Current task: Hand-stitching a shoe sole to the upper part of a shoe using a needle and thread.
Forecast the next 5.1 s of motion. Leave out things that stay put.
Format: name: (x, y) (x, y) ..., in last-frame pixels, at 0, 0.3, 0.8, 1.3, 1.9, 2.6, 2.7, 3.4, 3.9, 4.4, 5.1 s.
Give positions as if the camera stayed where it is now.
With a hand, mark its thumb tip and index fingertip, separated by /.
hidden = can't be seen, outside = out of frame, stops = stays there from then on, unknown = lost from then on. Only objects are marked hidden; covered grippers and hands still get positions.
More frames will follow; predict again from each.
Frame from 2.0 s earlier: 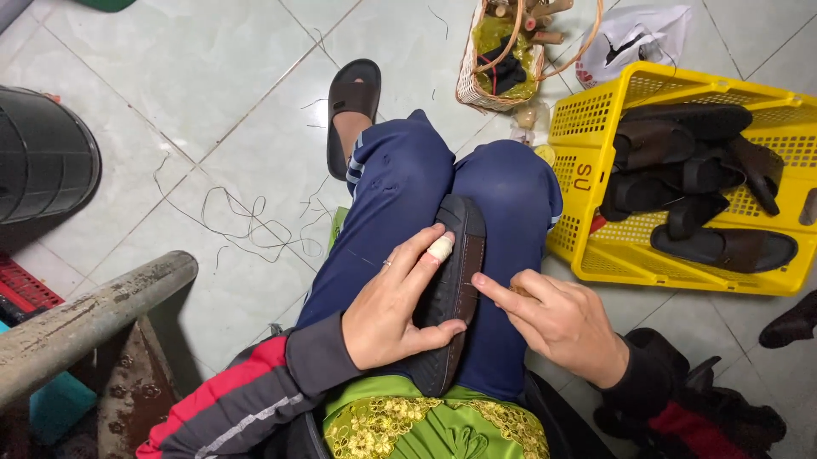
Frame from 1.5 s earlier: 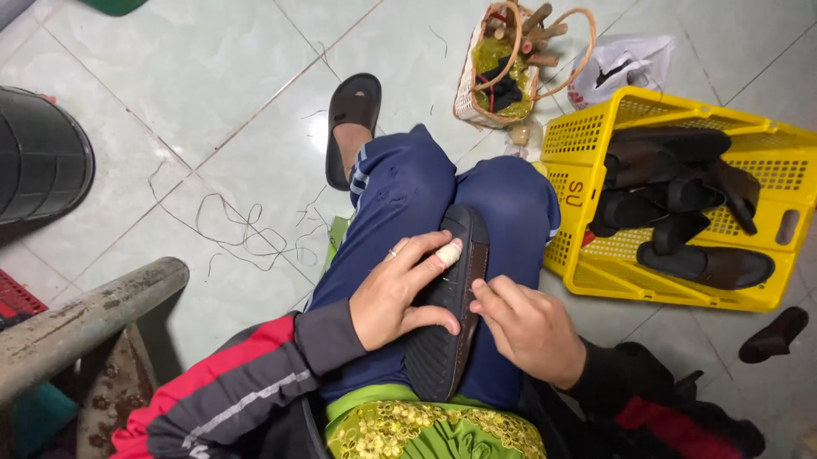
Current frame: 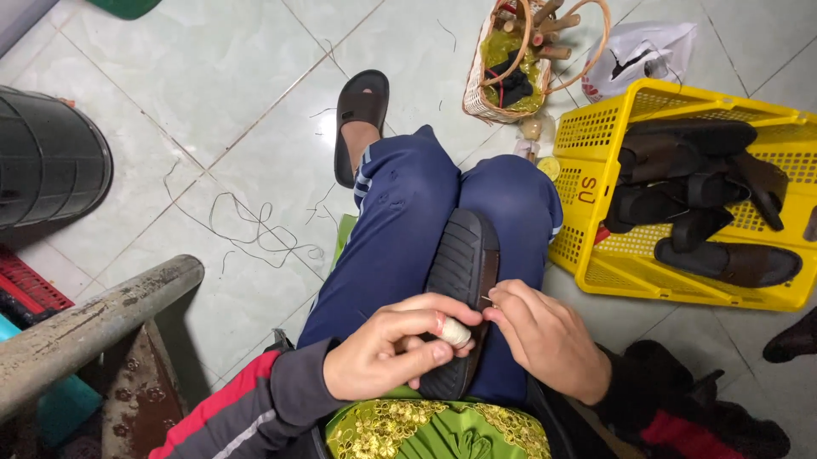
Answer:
black-soled brown sandal: (461, 298) (458, 306) (462, 310) (466, 295) (466, 303) (466, 307) (460, 308) (462, 317) (462, 317) (451, 320) (447, 311)
wooden-handled stitching awl: (493, 301) (496, 303) (501, 307) (507, 312) (569, 316) (665, 324) (630, 321) (528, 336) (532, 297) (531, 310) (492, 295)
dark stitching thread: (365, 315) (448, 284) (464, 295) (483, 306) (453, 294) (509, 309) (447, 292) (473, 271) (447, 277) (367, 263) (367, 263)
left hand: (445, 351)/(466, 347) (449, 319)/(449, 281) (415, 323)/(437, 293) (483, 327)/(490, 315) (469, 329)/(469, 318) (466, 337)/(459, 304) (455, 317)/(432, 265) (460, 170)/(496, 203) (455, 308)/(459, 242) (460, 342)/(460, 255) (461, 328)/(456, 248)
right hand: (492, 315)/(492, 294) (487, 322)/(486, 297) (544, 346)/(510, 313) (517, 323)/(515, 306) (569, 325)/(564, 303) (715, 306)/(701, 268) (620, 323)/(587, 280) (494, 334)/(487, 327) (514, 312)/(495, 281) (522, 322)/(483, 286) (488, 308)/(495, 293)

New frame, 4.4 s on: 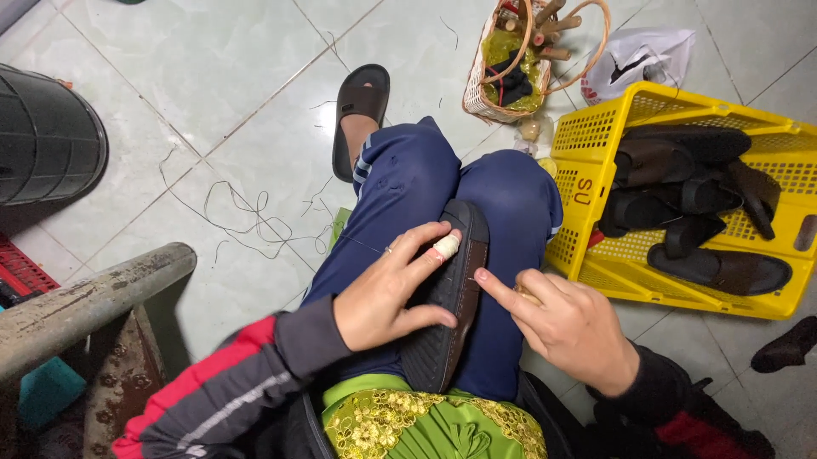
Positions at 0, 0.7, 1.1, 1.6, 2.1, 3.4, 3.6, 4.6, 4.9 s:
wooden-handled stitching awl: (526, 295) (488, 281) (489, 284) (494, 284) hidden (496, 286) (490, 283) (709, 331) (517, 301)
dark stitching thread: (368, 246) (368, 246) (368, 246) (413, 263) (453, 279) (473, 284) (459, 281) (501, 293) (473, 291)
left hand: (456, 325)/(457, 238) (456, 310)/(453, 231) (454, 312)/(454, 231) (441, 304)/(466, 294) (434, 282)/(446, 259) (468, 310)/(464, 301) (455, 303)/(449, 291) (457, 323)/(455, 286) (437, 289)/(416, 282)
right hand: (517, 308)/(479, 270) (484, 294)/(491, 279) (481, 293)/(483, 267) (488, 294)/(487, 267) (524, 307)/(491, 273) (506, 298)/(501, 278) (504, 294)/(495, 275) (805, 315)/(791, 261) (491, 322)/(491, 265)

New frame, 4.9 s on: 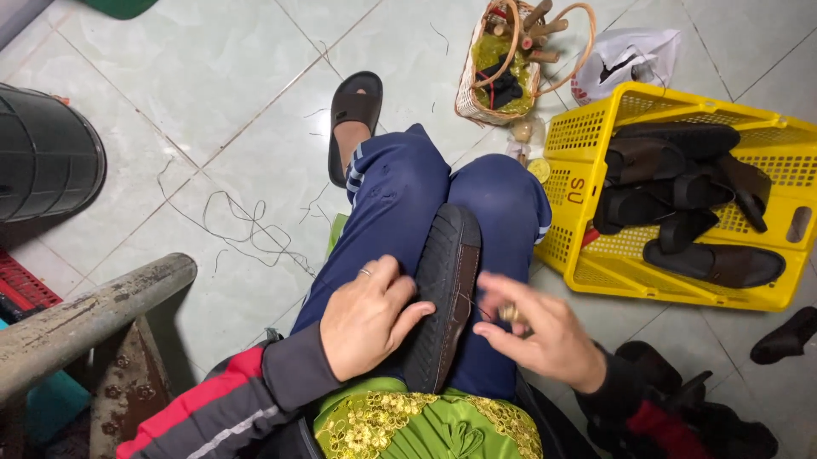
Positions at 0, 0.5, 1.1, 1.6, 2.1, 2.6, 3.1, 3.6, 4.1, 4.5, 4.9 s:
black-soled brown sandal: (442, 298) (434, 306) (434, 306) (442, 309) (437, 306) (426, 302) (421, 297) (422, 298) (427, 300) (433, 293) (429, 308)
wooden-handled stitching awl: (508, 314) (513, 325) (511, 306) (509, 289) (516, 291) (475, 277) hidden hidden hidden (479, 276) (482, 287)
dark stitching thread: (467, 301) (461, 273) (437, 264) (369, 261) (369, 261) (369, 261) (369, 261) (369, 261) (410, 263) (445, 264) (457, 264)
left hand: (429, 304)/(408, 298) (430, 181)/(462, 210) (424, 276)/(422, 221) (458, 322)/(449, 238) (454, 326)/(444, 239) (448, 325)/(438, 253) (447, 319)/(439, 248) (447, 323)/(439, 246) (443, 322)/(445, 237) (437, 304)/(411, 295) (425, 279)/(425, 264)
right hand: (483, 335)/(482, 279) (481, 326)/(472, 316) (505, 312)/(495, 273) (499, 303)/(475, 275) (507, 311)/(473, 273) (473, 294)/(468, 266) (489, 293)/(461, 265) (473, 292)/(466, 264) (492, 303)/(465, 274) (479, 291)/(480, 269) (474, 297)/(477, 271)

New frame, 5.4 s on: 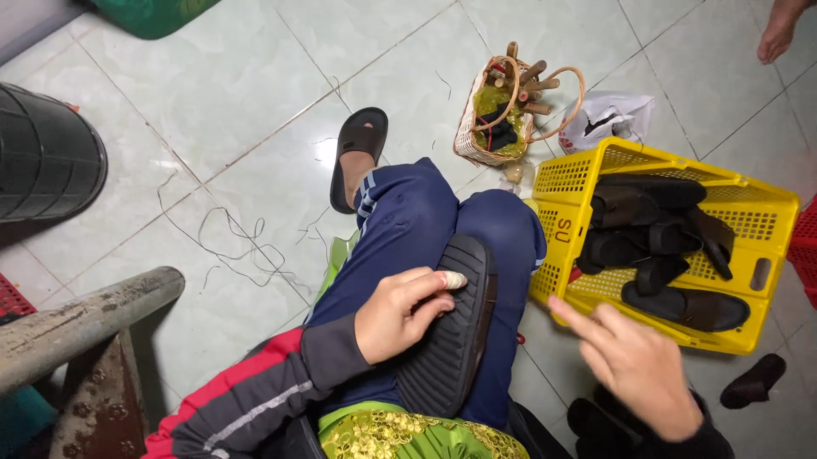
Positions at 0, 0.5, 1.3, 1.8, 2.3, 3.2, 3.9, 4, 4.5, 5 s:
black-soled brown sandal: (449, 326) (455, 306) (459, 312) (457, 314) (450, 332) (447, 317) (445, 319) (446, 326) (452, 304) (452, 315)
wooden-handled stitching awl: (509, 311) (521, 317) (494, 299) (516, 316) (537, 334) (521, 298) (527, 308) (528, 314) (502, 290) (505, 305)
dark stitching thread: (480, 291) (502, 318) (455, 298) (469, 311) (467, 301) hidden hidden hidden (460, 291) (466, 293)
left hand: (447, 302)/(459, 281) (482, 331)/(500, 297) (467, 319)/(463, 308) (462, 315)/(445, 254) (463, 220)/(493, 247) (464, 328)/(461, 250) (457, 331)/(462, 259) (454, 325)/(462, 261) (469, 310)/(456, 236) (451, 287)/(451, 275)
right hand: (582, 338)/(557, 299) (530, 336)/(527, 311) (506, 309)/(501, 292) (551, 310)/(527, 266) (507, 339)/(496, 330) (503, 311)/(484, 280) (519, 321)/(486, 283) (519, 327)/(486, 287) (488, 299)/(493, 268) (488, 310)/(491, 282)

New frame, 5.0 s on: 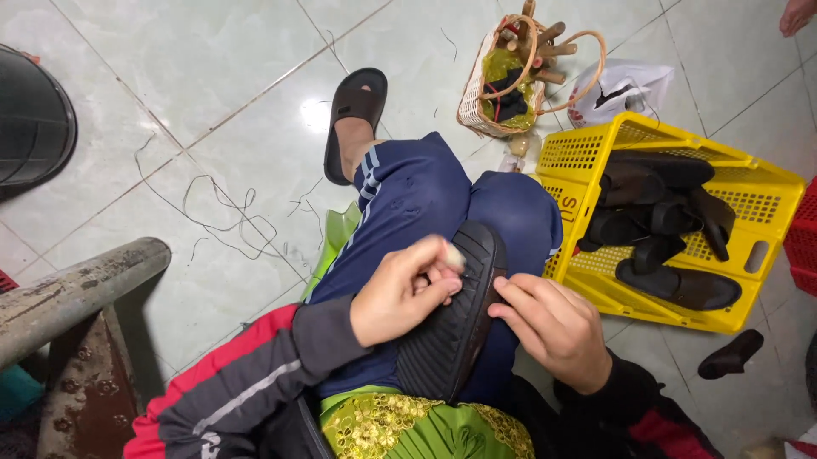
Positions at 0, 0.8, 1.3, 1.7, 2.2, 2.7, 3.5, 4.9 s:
wooden-handled stitching awl: (511, 304) (515, 332) (517, 291) (513, 294) (508, 298) (521, 309) (542, 325) (539, 281)
dark stitching thread: (465, 278) (493, 325) (495, 287) (524, 302) (463, 284) (505, 286) (514, 273) hidden
left hand: (455, 286)/(456, 274) (449, 326)/(460, 280) (497, 302)/(485, 306) (483, 303)/(482, 300) (476, 311)/(479, 309) (463, 301)/(441, 273) (493, 75)/(513, 119) (474, 316)/(461, 255)
right hand: (494, 310)/(499, 283) (515, 348)/(506, 311) (527, 298)/(517, 289) (607, 324)/(613, 304) (519, 307)/(514, 294) (555, 316)/(553, 267) (505, 325)/(494, 312) (522, 291)/(488, 266)

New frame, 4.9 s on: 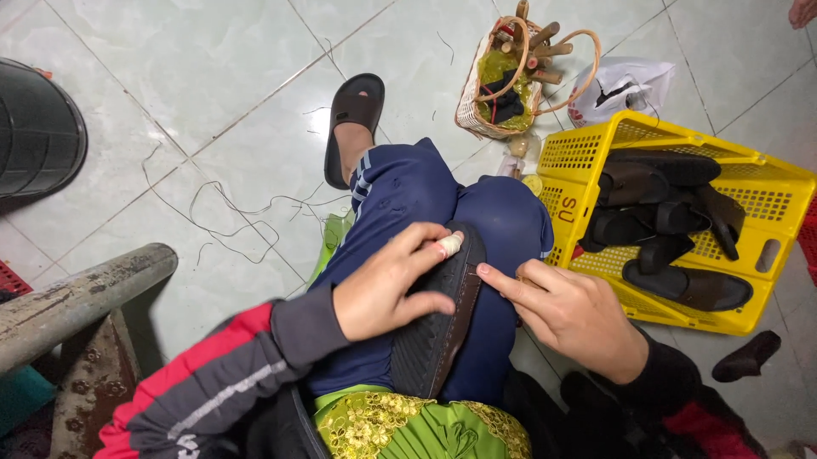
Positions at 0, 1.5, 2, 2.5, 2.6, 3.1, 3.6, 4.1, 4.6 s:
black-soled brown sandal: (438, 312) (454, 301) (456, 305) (452, 304) (454, 304) (438, 321) (438, 315) stops
wooden-handled stitching awl: (526, 280) (506, 308) (635, 308) (492, 295) (495, 293) (512, 281) (532, 331) (524, 296) (530, 278)
dark stitching thread: hidden (498, 298) (516, 306) (480, 294) (506, 302) (467, 301) (469, 289) (460, 263) hidden
left hand: (461, 315)/(449, 256) (482, 299)/(496, 282) (478, 306)/(478, 299) (476, 304)/(471, 296) (476, 302)/(473, 296) (443, 290)/(448, 308) (440, 231)/(469, 262) (377, 175)/(396, 232) (474, 301)/(462, 244)
right hand: (510, 291)/(476, 266) (532, 334)/(507, 310) (663, 296)/(657, 282) (505, 309)/(494, 296) (594, 322)/(571, 310) (502, 299)/(474, 270) (499, 326)/(490, 320) (497, 307)/(493, 275) (516, 285)/(485, 263)

